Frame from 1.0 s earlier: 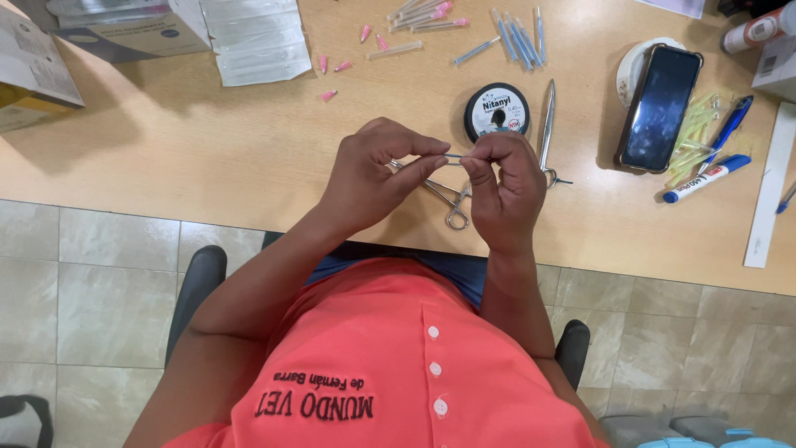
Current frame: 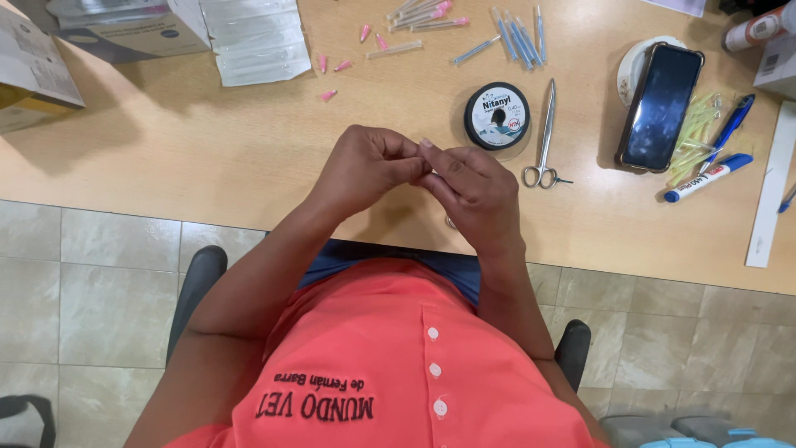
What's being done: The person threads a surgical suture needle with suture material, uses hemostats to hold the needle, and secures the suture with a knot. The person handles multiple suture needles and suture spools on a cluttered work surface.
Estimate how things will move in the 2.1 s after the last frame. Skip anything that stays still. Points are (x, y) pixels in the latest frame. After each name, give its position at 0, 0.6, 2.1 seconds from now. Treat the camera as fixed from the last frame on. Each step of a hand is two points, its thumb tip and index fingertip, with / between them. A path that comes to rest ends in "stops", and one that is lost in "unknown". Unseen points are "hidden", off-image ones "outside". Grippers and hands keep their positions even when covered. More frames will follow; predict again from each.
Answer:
thin needle with pink hub: (427, 165) (423, 151) (457, 149)
left hand: (427, 167)/(429, 164) (424, 159)/(422, 154) (441, 143)/(448, 145)
right hand: (421, 171)/(422, 149) (427, 155)/(425, 150) (479, 147)/(478, 147)

